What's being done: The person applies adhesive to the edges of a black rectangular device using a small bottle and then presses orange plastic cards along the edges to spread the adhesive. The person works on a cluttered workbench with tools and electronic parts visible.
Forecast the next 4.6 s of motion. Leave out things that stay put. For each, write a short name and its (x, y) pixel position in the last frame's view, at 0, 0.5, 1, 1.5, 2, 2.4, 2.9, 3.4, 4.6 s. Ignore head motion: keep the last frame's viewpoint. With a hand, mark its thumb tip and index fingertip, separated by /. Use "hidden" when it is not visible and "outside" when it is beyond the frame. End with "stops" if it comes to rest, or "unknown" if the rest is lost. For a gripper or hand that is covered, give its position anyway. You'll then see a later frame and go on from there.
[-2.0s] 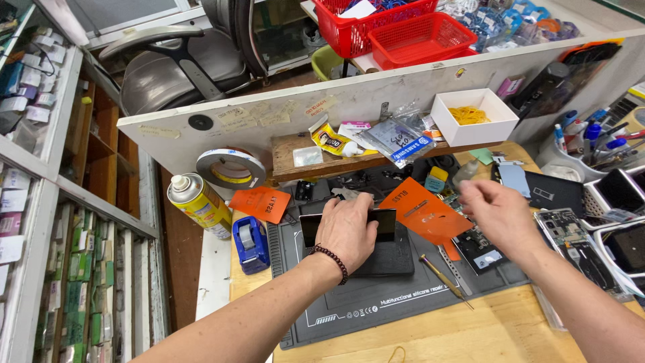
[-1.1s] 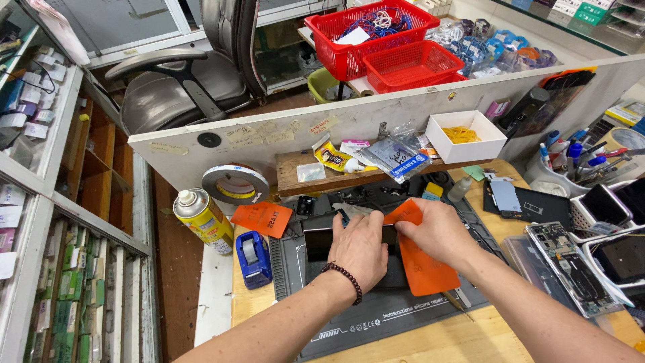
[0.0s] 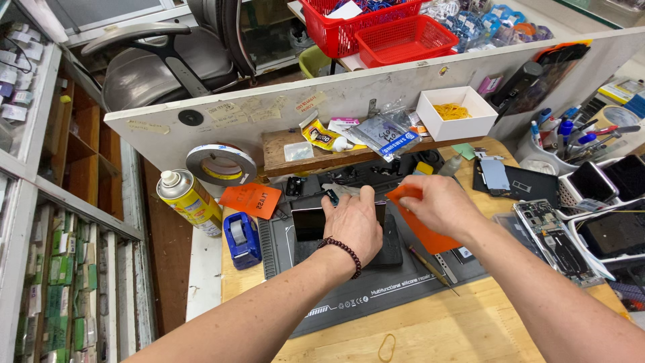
orange plastic card: (423, 218) (423, 218) (422, 217) (416, 215) (419, 219) (418, 228) (417, 228) (419, 225) (409, 201)
right hand: (402, 202)/(399, 192) (404, 208)/(396, 202) (404, 208)/(397, 204) (391, 213)/(391, 207) (392, 214)/(390, 207) (388, 217)/(391, 212) (388, 217)/(393, 213) (388, 217)/(389, 212) (392, 188)/(390, 182)

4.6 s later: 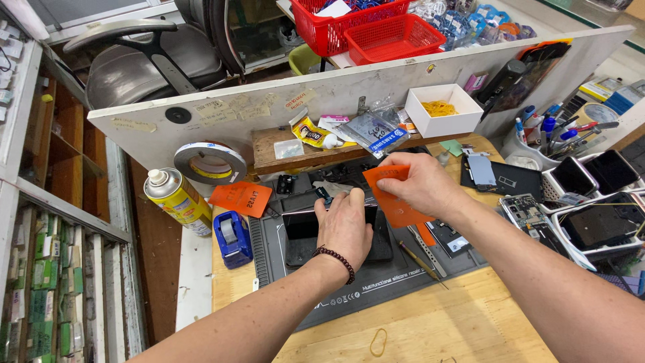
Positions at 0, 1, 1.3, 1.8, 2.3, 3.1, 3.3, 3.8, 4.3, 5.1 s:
orange plastic card: (398, 197) (378, 192) (386, 195) (390, 195) (388, 195) (386, 198) (386, 198) (383, 196) (377, 192) (391, 230)
black smartphone: (330, 223) (329, 221) (329, 220) (329, 220) (329, 219) (330, 221) (329, 221) (329, 220) (328, 219) (340, 232)
left hand: (365, 228)/(361, 207) (368, 208)/(359, 188) (361, 197)/(357, 194) (363, 199)/(364, 189) (364, 201)/(362, 189) (365, 201)/(360, 191) (364, 202)/(359, 197) (360, 202)/(354, 198) (353, 201)/(353, 189) (353, 245)/(344, 236)
right hand: (382, 185)/(380, 178) (378, 197)/(370, 188) (387, 211)/(384, 206) (405, 205)/(400, 199) (385, 219)/(388, 210) (380, 216)/(383, 206) (378, 216)/(383, 206) (379, 215)/(382, 203) (376, 213)/(377, 202) (412, 223)/(404, 212)

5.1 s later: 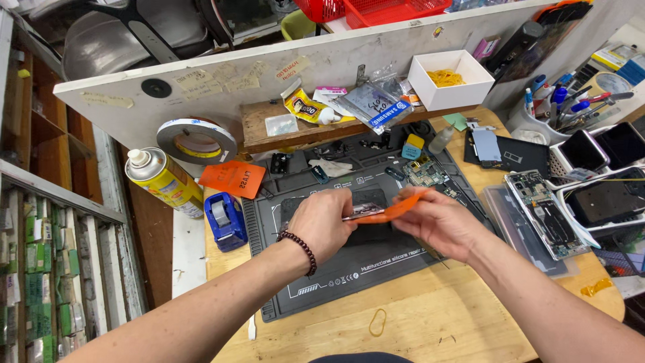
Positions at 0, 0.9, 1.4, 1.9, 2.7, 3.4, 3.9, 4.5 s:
orange plastic card: (390, 210) (390, 226) (384, 180) (373, 164) (371, 168) (362, 166) (370, 170) (363, 169)
black smartphone: (338, 213) (339, 217) (329, 196) (325, 192) (324, 196) stops
left hand: (351, 226)/(342, 217) (347, 231)/(342, 208) (340, 190)/(338, 188) (352, 174)/(348, 161) (354, 173)/(346, 173) (347, 174)/(349, 165) (356, 173)/(347, 173) (347, 175)/(341, 171)
right hand: (413, 202)/(404, 191) (408, 198)/(403, 191) (403, 195)/(399, 179) (375, 186)/(377, 180) (374, 190)/(377, 186) (371, 189)/(375, 181) stops

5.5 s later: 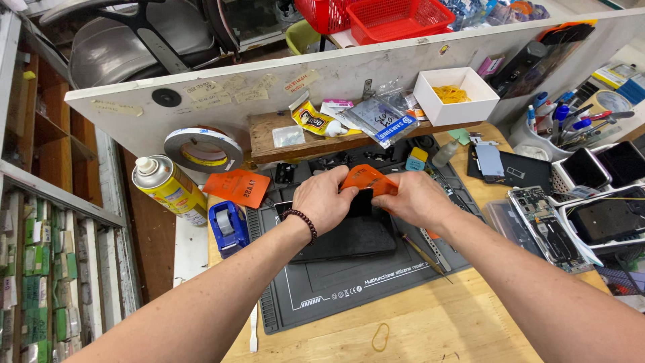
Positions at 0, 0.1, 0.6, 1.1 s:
orange plastic card: (370, 182) (366, 181) (373, 181) (389, 186)
right hand: (375, 204)/(377, 196) (372, 202)/(375, 191) (374, 204)/(380, 200) (456, 160)/(458, 155)

